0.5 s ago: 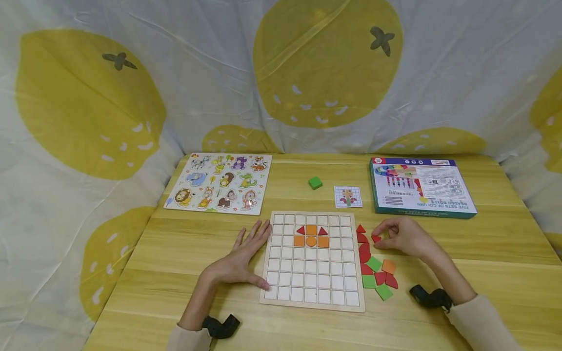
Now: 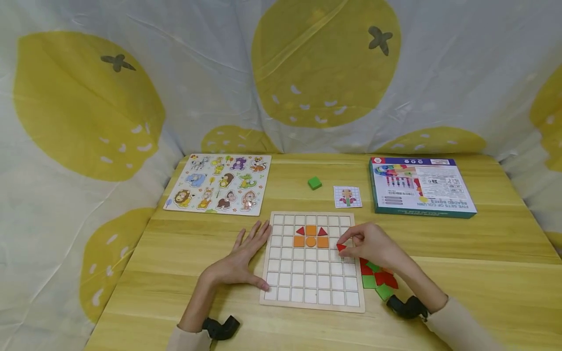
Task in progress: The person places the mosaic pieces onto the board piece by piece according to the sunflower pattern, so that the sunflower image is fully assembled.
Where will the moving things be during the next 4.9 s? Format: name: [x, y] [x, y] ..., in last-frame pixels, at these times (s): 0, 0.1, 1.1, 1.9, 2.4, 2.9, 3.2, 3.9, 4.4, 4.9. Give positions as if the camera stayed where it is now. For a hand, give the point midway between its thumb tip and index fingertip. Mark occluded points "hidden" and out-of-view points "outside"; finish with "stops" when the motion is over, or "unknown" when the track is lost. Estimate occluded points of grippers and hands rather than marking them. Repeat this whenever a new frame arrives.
red triangle tile: [341, 248] [332, 250] [322, 253] stops
orange square tile: [389, 266] [389, 266] [389, 266] [389, 266] [389, 266] [388, 266] [385, 254] [384, 252] [385, 247] [363, 241]
right hand: [334, 250] [326, 254] [316, 255] [330, 245] [365, 246] [383, 263] [379, 255] [377, 254] [380, 249] [360, 244]

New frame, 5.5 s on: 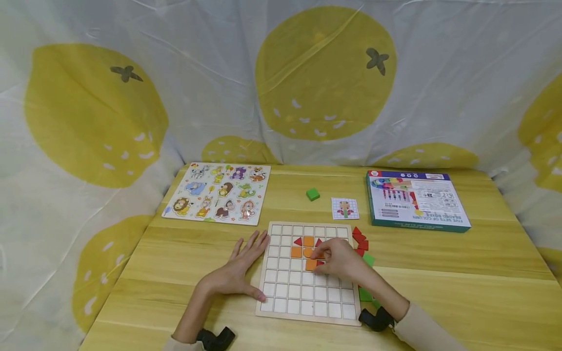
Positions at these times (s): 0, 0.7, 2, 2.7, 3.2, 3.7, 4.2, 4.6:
red triangle tile: [356, 231] [356, 231] [356, 231] [365, 238] [366, 238] [369, 239] stops
right hand: [307, 268] [303, 267] [351, 233] [362, 239] [364, 240] [366, 240] stops

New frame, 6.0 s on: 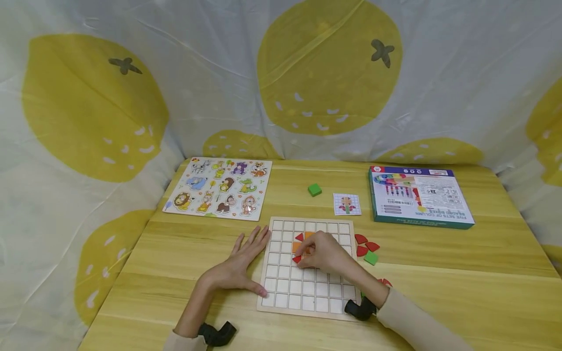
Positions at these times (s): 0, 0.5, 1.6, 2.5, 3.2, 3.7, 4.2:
right hand: [292, 263] [291, 263] [293, 259] [360, 246] [366, 261] [370, 261] [372, 258]

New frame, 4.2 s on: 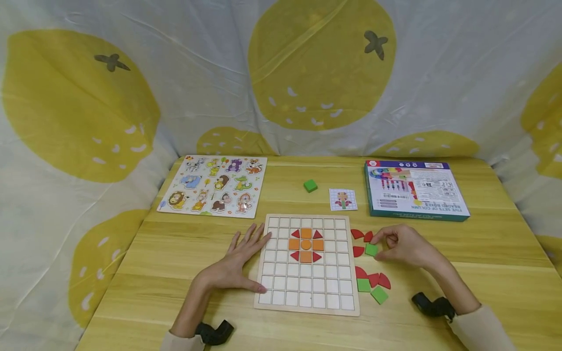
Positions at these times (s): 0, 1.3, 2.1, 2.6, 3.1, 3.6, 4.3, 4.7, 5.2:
green square tile: [371, 250] [318, 265] [306, 267] stops
red quarter-circle tile: [368, 237] [368, 237] [368, 237] [368, 237] [370, 235] [372, 239] [373, 242] [338, 254] [321, 268]
right hand: [368, 253] [314, 268] [301, 269] [311, 260] [361, 237] [367, 240] [368, 244] [333, 256] [315, 271]

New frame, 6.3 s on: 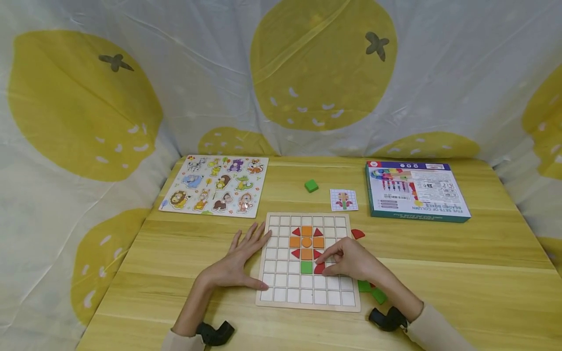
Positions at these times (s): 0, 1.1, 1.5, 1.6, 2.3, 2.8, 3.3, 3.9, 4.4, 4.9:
red quarter-circle tile: [357, 234] [356, 235] [362, 236] [363, 237] [365, 234] [334, 267] stops
right hand: [314, 270] [351, 236] [355, 237] [355, 238] [356, 237] [325, 269] [324, 270] [324, 270] [323, 271] [327, 265]

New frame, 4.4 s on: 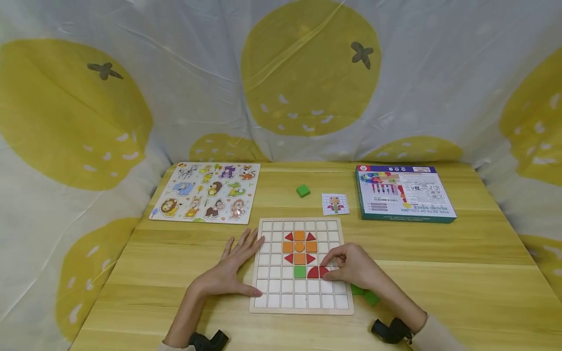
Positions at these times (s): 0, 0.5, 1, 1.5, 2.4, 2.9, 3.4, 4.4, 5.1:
red quarter-circle tile: [351, 254] [351, 254] [351, 254] [354, 256] [343, 259] [315, 284] stops
green square tile: [357, 291] [357, 291] [357, 291] [357, 291] [357, 291] [357, 291] [357, 291] [357, 291] [357, 272]
red quarter-circle tile: [354, 275] [354, 275] [354, 275] [354, 275] [354, 275] [354, 275] [354, 275] [354, 275] [353, 260]
right hand: [316, 274] [320, 268] [349, 254] [347, 259] [336, 263] [306, 289] [305, 286] [349, 267] [354, 275]

